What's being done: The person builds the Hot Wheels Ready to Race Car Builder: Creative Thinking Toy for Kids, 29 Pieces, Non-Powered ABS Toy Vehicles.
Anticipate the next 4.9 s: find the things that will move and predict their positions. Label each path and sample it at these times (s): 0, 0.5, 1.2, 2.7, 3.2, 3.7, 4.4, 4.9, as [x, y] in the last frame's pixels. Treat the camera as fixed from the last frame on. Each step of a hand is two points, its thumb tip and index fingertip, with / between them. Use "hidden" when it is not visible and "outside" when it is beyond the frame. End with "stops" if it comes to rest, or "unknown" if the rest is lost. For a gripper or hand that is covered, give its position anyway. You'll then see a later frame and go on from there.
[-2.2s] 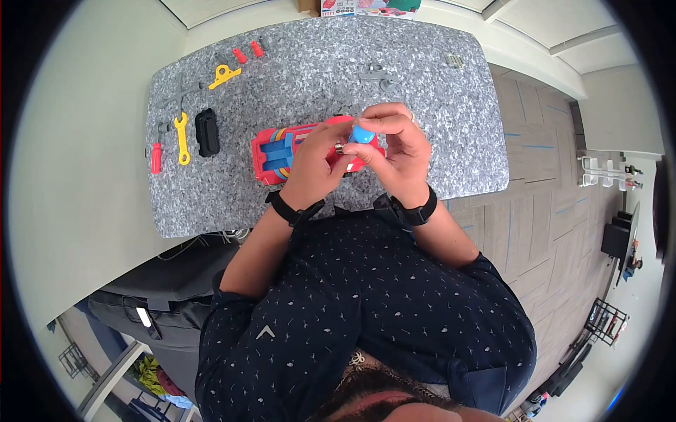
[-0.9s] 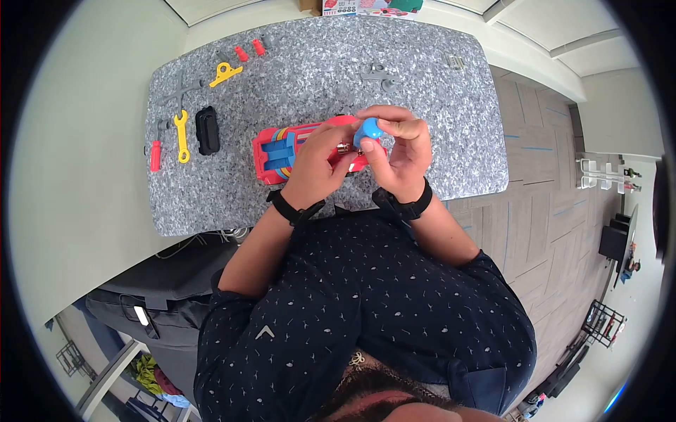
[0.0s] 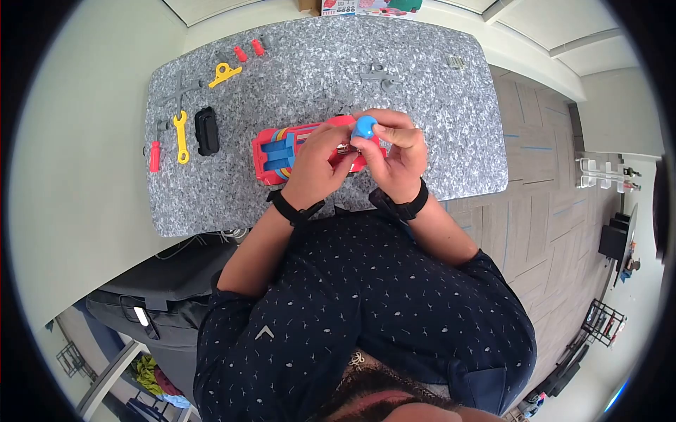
red and yellow toy car: [316, 149] [316, 149] [319, 146] [344, 143] [342, 145] [342, 146] [317, 149] [309, 133]
blue-handled toy screwdriver: [363, 129] [364, 129] [449, 97] [318, 157] [326, 166] [374, 133] [394, 69] [374, 64]
small chrome engine piece: [456, 62] [456, 62] [456, 62] [295, 156] [294, 156] [302, 152] hidden hidden
gray bumper piece with ring: [376, 73] [376, 73] [376, 73] [376, 73] [376, 73] [376, 73] [378, 72] [356, 96]
left hand: [353, 156]/[356, 134] [352, 154]/[358, 130] [315, 163]/[313, 131] [320, 175]/[298, 123] [320, 175]/[301, 127] [320, 176]/[302, 129] [309, 183]/[299, 124] [309, 173]/[277, 115]
right hand: [349, 143]/[374, 129] [346, 141]/[365, 118] [433, 93]/[441, 84] [315, 163]/[304, 141] [324, 170]/[308, 149] [358, 136]/[352, 113] [385, 75]/[386, 57] [378, 69]/[374, 59]

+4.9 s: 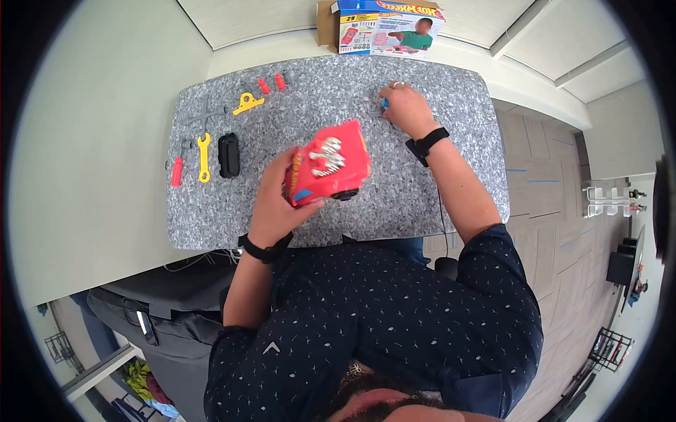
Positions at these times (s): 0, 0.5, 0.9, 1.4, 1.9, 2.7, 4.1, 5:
red and yellow toy car: [323, 166] [273, 159] [286, 162] [285, 163] [286, 163] [287, 162] [269, 154] [273, 156]
blue-handled toy screwdriver: [384, 103] [365, 159] [344, 206] [343, 211] [403, 151] [353, 192] [358, 194] [360, 198]
gray bumper piece with ring: [366, 134] [331, 171] [327, 191] [322, 211] [326, 207] [331, 200] hidden hidden
gray toy screw: [392, 121] [392, 121] [392, 121] [392, 121] [396, 125] [328, 199] hidden hidden
left hand: [321, 202]/[296, 147] [261, 181]/[280, 161] [274, 179]/[295, 162] [285, 182]/[289, 166] unknown
right hand: [389, 108]/[385, 99] [346, 180]/[342, 158] [341, 209]/[324, 200] [346, 212]/[325, 196] [394, 154]/[398, 126] [337, 196]/[339, 190] [352, 199]/[360, 184] [349, 205]/[354, 177]

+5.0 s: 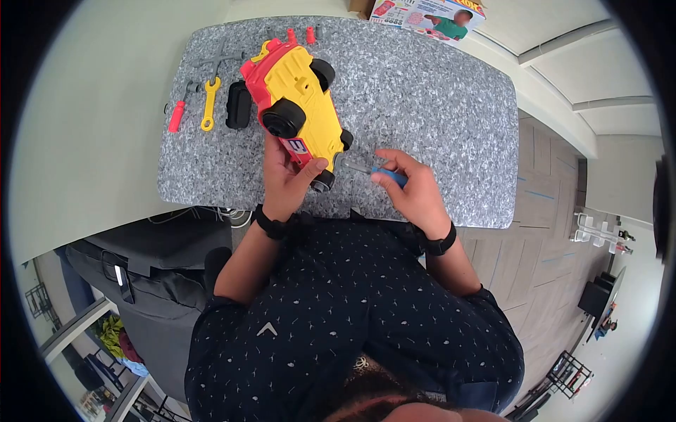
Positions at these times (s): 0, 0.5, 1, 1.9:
red and yellow toy car: [297, 111] [304, 107] [372, 104] [373, 92]
blue-handled toy screwdriver: [382, 174] [375, 174] [460, 131] [434, 119]
left hand: [324, 160]/[292, 114] [331, 165]/[298, 116] [354, 123]/[378, 83] [358, 118]/[378, 75]
right hand: [370, 179]/[380, 150] [365, 181]/[370, 168] [434, 125]/[435, 116] [425, 122]/[438, 115]

